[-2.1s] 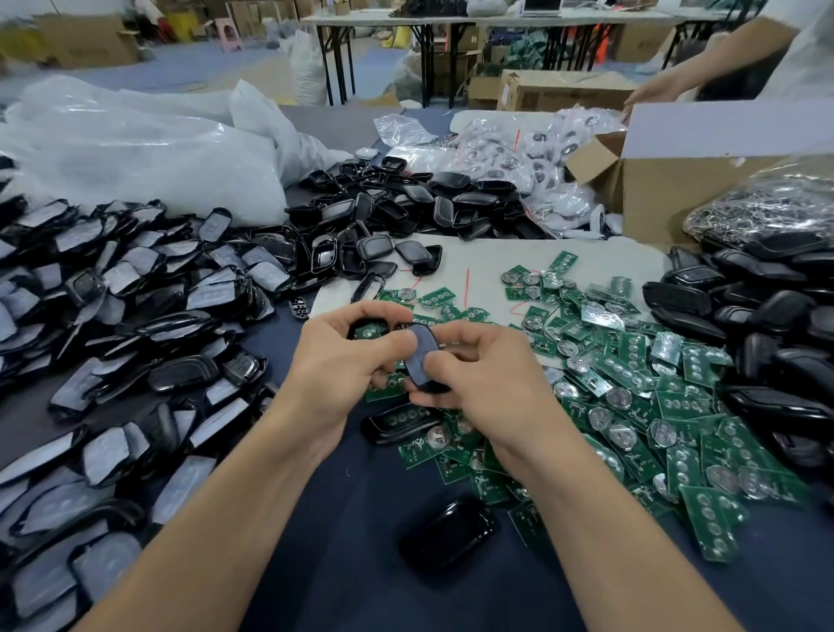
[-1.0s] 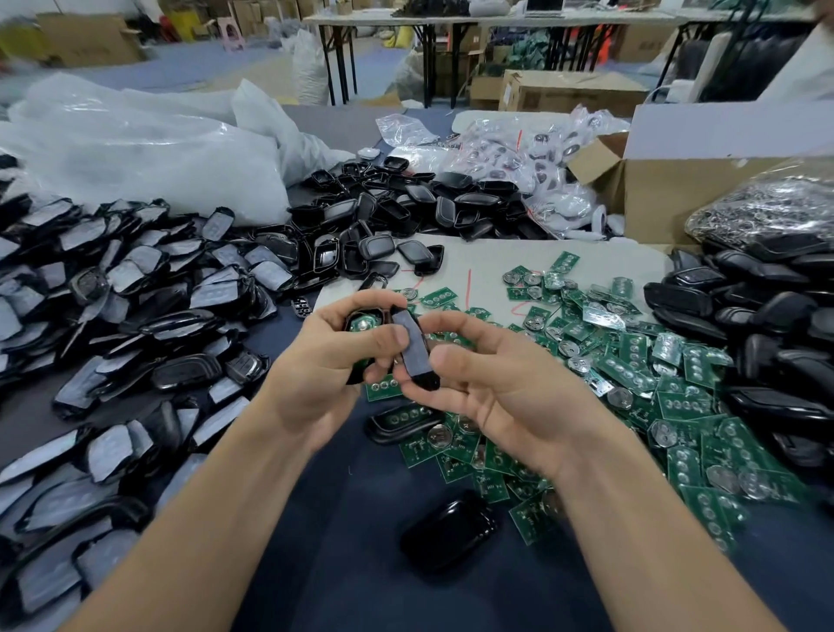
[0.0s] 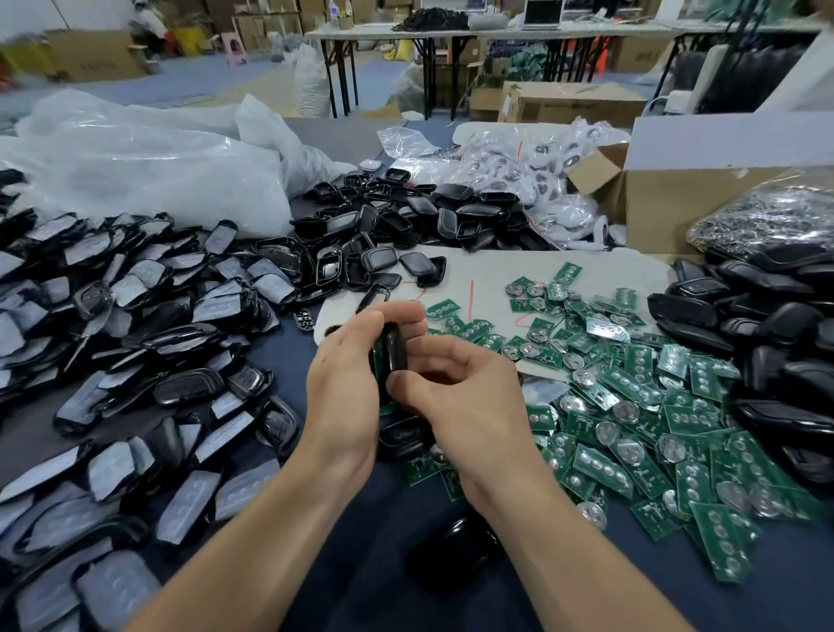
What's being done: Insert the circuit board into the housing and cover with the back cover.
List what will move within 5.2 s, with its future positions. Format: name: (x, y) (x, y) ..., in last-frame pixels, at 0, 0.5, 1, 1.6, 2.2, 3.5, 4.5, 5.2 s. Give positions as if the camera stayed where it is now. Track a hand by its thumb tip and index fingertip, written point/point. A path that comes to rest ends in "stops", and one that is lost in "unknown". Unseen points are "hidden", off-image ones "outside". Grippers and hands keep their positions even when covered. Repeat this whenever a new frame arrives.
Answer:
black key fob housing with circuit board: (380, 357) (386, 360) (430, 352) (432, 349) (438, 356) (436, 344) (516, 330) hidden
black back cover with gray pad: (395, 354) (395, 357) (438, 348) (432, 342) (438, 351) (440, 338) (516, 325) hidden
left hand: (376, 321)/(416, 316) (384, 305)/(428, 299) (417, 339)/(434, 324) (429, 350)/(435, 326) (437, 358)/(440, 324) (431, 335)/(439, 322) (394, 319)/(417, 326) (362, 337)/(358, 309)
right hand: (387, 382)/(398, 350) (381, 397)/(393, 359) (438, 375)/(425, 324) (442, 355)/(443, 335) (435, 362)/(428, 344) (425, 374)/(425, 348) (512, 340)/(504, 337) (452, 308)/(431, 272)

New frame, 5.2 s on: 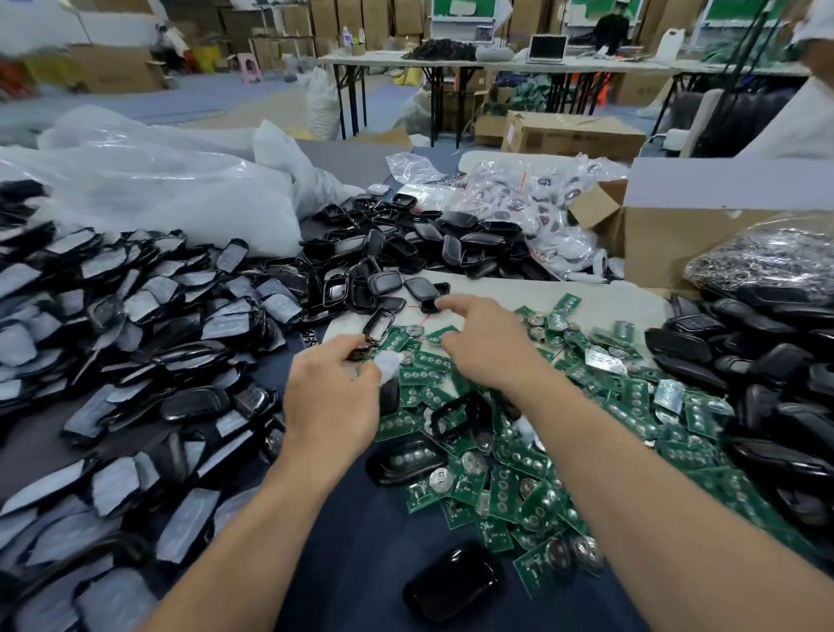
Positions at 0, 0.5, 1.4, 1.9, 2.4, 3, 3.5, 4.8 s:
black key fob housing: hidden hidden (403, 351) (410, 359) (414, 360) (413, 358) (430, 372) (447, 391)
green circuit board: hidden hidden hidden hidden hidden hidden (486, 358) (480, 375)
black key fob housing: hidden (403, 314) (477, 376) stops
left hand: (365, 360)/(362, 332) (381, 356)/(378, 339) (395, 345)/(418, 326) (399, 351)/(423, 332) (403, 351)/(428, 332) (403, 350)/(426, 333) (416, 362)/(447, 350) (436, 390)/(456, 355)
right hand: (454, 334)/(435, 298) (434, 309)/(416, 306) (480, 416)/(458, 386) (505, 402)/(491, 400) (511, 379)/(508, 337) (463, 425)/(464, 404) (494, 357)/(497, 356) (462, 374)/(473, 368)

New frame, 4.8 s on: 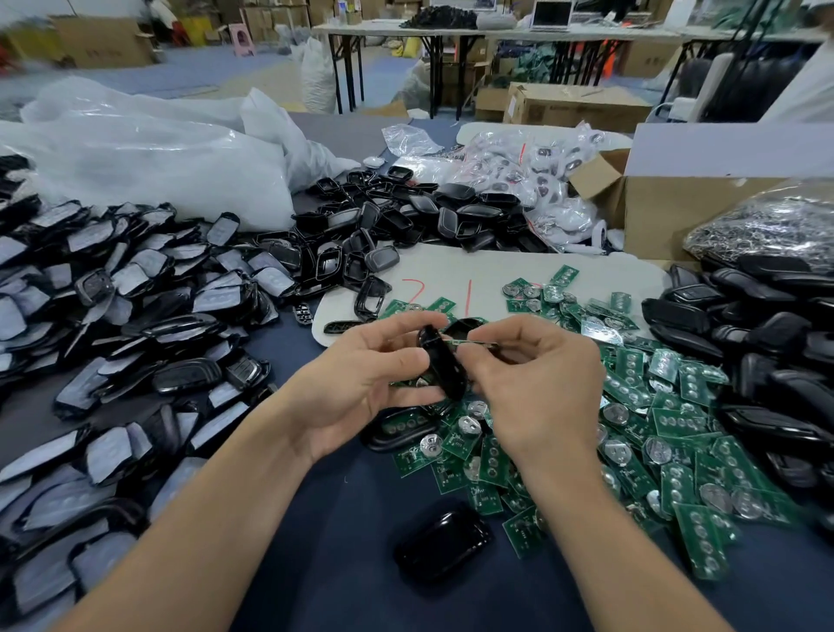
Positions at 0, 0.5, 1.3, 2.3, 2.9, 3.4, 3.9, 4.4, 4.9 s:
black key fob housing: (442, 361) (429, 346) (429, 352) (435, 354) (430, 341) (184, 287) (162, 300) (389, 353) (411, 373)
green circuit board: (474, 344) (438, 345) (428, 348) (437, 355) (431, 336) (188, 290) (167, 301) (393, 367) (410, 375)
black back cover with gray pad: hidden hidden hidden hidden hidden hidden (228, 301) (422, 337) (441, 357)
left hand: (430, 360)/(450, 325) (435, 379)/(439, 323) (421, 349)/(428, 323) (420, 351)/(430, 323) (427, 335)/(446, 331) (178, 288)/(180, 256) (150, 303)/(141, 269) (392, 330)/(407, 310) (415, 324)/(436, 320)
right hand: (456, 344)/(467, 337) (446, 354)/(435, 339) (443, 359)/(426, 345) (445, 357)/(444, 344) (440, 351)/(441, 343) (308, 315)/(288, 319) (250, 313)/(239, 303) (421, 358)/(426, 355) (430, 365)/(440, 351)

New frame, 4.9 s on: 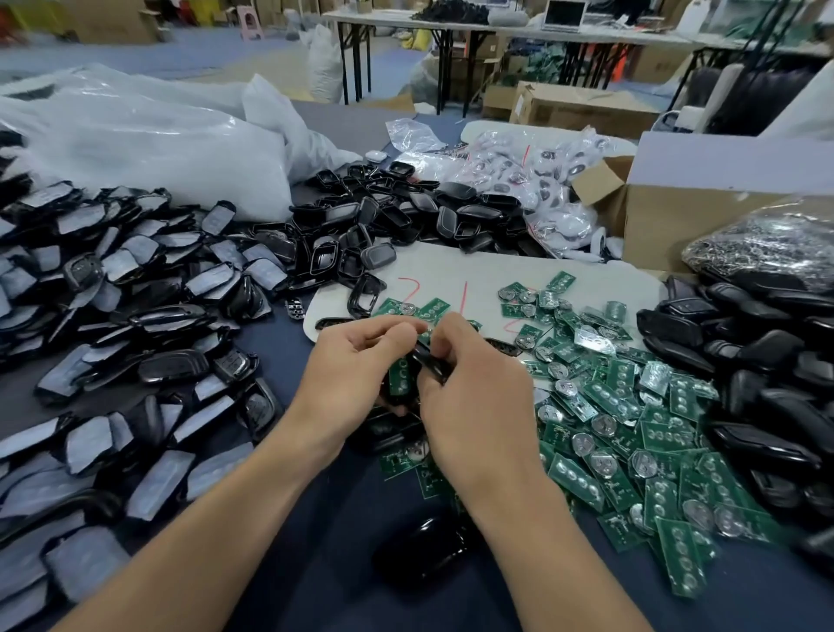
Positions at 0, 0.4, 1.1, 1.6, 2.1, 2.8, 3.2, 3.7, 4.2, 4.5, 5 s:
black key fob housing: (401, 375) (396, 366) (394, 345) (399, 336) (404, 332) (406, 324) (406, 362) (388, 360) (400, 355) (391, 345) (404, 353)
green circuit board: (400, 377) (396, 375) (395, 347) (393, 338) (404, 334) (408, 326) (406, 362) (390, 360) (387, 347) (385, 339) hidden
black back cover with gray pad: (431, 361) (422, 356) (433, 336) (414, 340) (448, 321) (454, 322) (464, 313) (425, 346) (415, 359) (415, 348) (413, 349)
left hand: (407, 325)/(429, 323) (406, 335)/(422, 311) (391, 344)/(417, 318) (395, 343)/(412, 297) (393, 339)/(408, 293) (393, 324)/(412, 287) (394, 335)/(437, 344) (387, 330)/(415, 346) (400, 367)/(409, 344) (398, 360)/(416, 328) (411, 364)/(420, 340)
right hand: (420, 368)/(431, 355) (415, 383)/(425, 358) (422, 377)/(427, 333) (399, 376)/(406, 342) (430, 359)/(433, 330) (446, 360)/(438, 324) (447, 358)/(450, 311) (417, 383)/(423, 332) (418, 384)/(399, 336) (414, 382)/(403, 328) (410, 384)/(403, 341)

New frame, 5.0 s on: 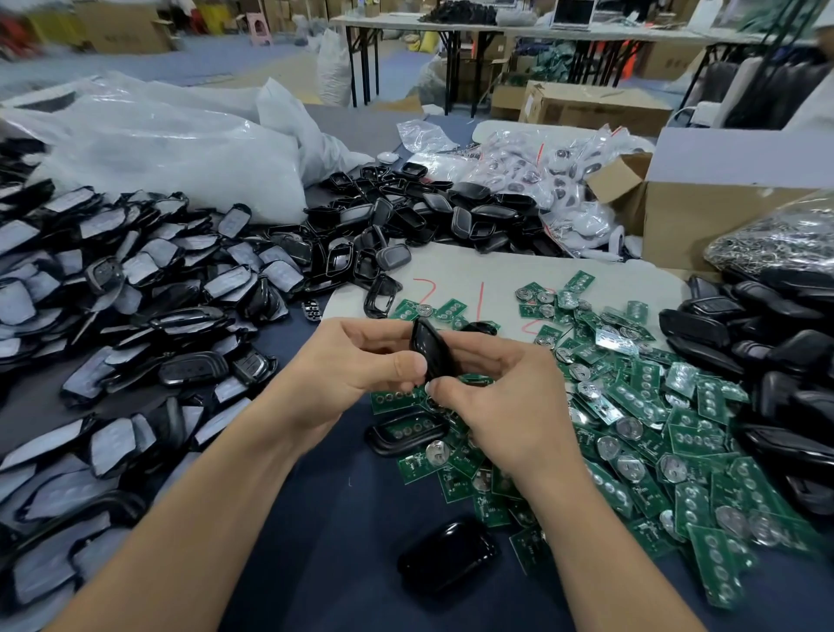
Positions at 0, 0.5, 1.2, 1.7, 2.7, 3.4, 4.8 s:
black key fob housing: (478, 328) (478, 328) (478, 328) (478, 328) (478, 328) (478, 328) (416, 352)
left hand: (432, 365)/(441, 341) (424, 351)/(436, 331) (418, 351)/(436, 325) (410, 342)/(428, 340) (436, 342)/(439, 313) (408, 306)/(447, 337) (390, 348)/(409, 317)
right hand: (431, 386)/(425, 342) (422, 383)/(420, 330) (431, 367)/(431, 319) (440, 370)/(430, 327) (441, 351)/(445, 340) (422, 360)/(418, 359) (505, 329)/(487, 321)

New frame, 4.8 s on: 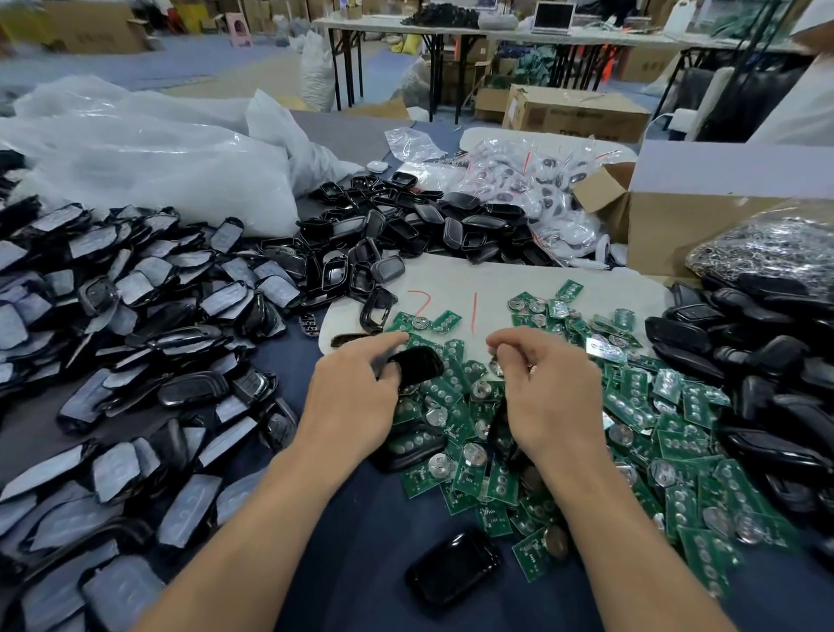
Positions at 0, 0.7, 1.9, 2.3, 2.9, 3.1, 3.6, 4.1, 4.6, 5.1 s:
black key fob housing: (414, 366) (438, 323) (458, 334) (466, 338) (465, 333) (451, 325) (486, 336) (479, 323) (491, 331) (490, 337)
green circuit board: hidden (486, 345) (507, 331) (497, 339) (508, 327) (505, 327) (509, 334) (497, 332) (496, 335) (492, 340)
left hand: (388, 362)/(405, 330) (416, 322)/(410, 277) (436, 337)/(452, 311) (448, 331)/(451, 304) (474, 360)/(492, 323) (458, 345)/(453, 329) (483, 336)/(492, 343) (468, 336)/(485, 302) (473, 344)/(498, 310) (481, 345)/(497, 312)
right hand: (499, 342)/(482, 334) (493, 341)/(496, 327) (493, 342)/(515, 305) (487, 348)/(495, 317) (494, 338)/(515, 323) (497, 329)/(512, 322) (504, 331)/(507, 313) (503, 323)/(514, 304) (502, 322)/(514, 328) (496, 328)/(505, 325)

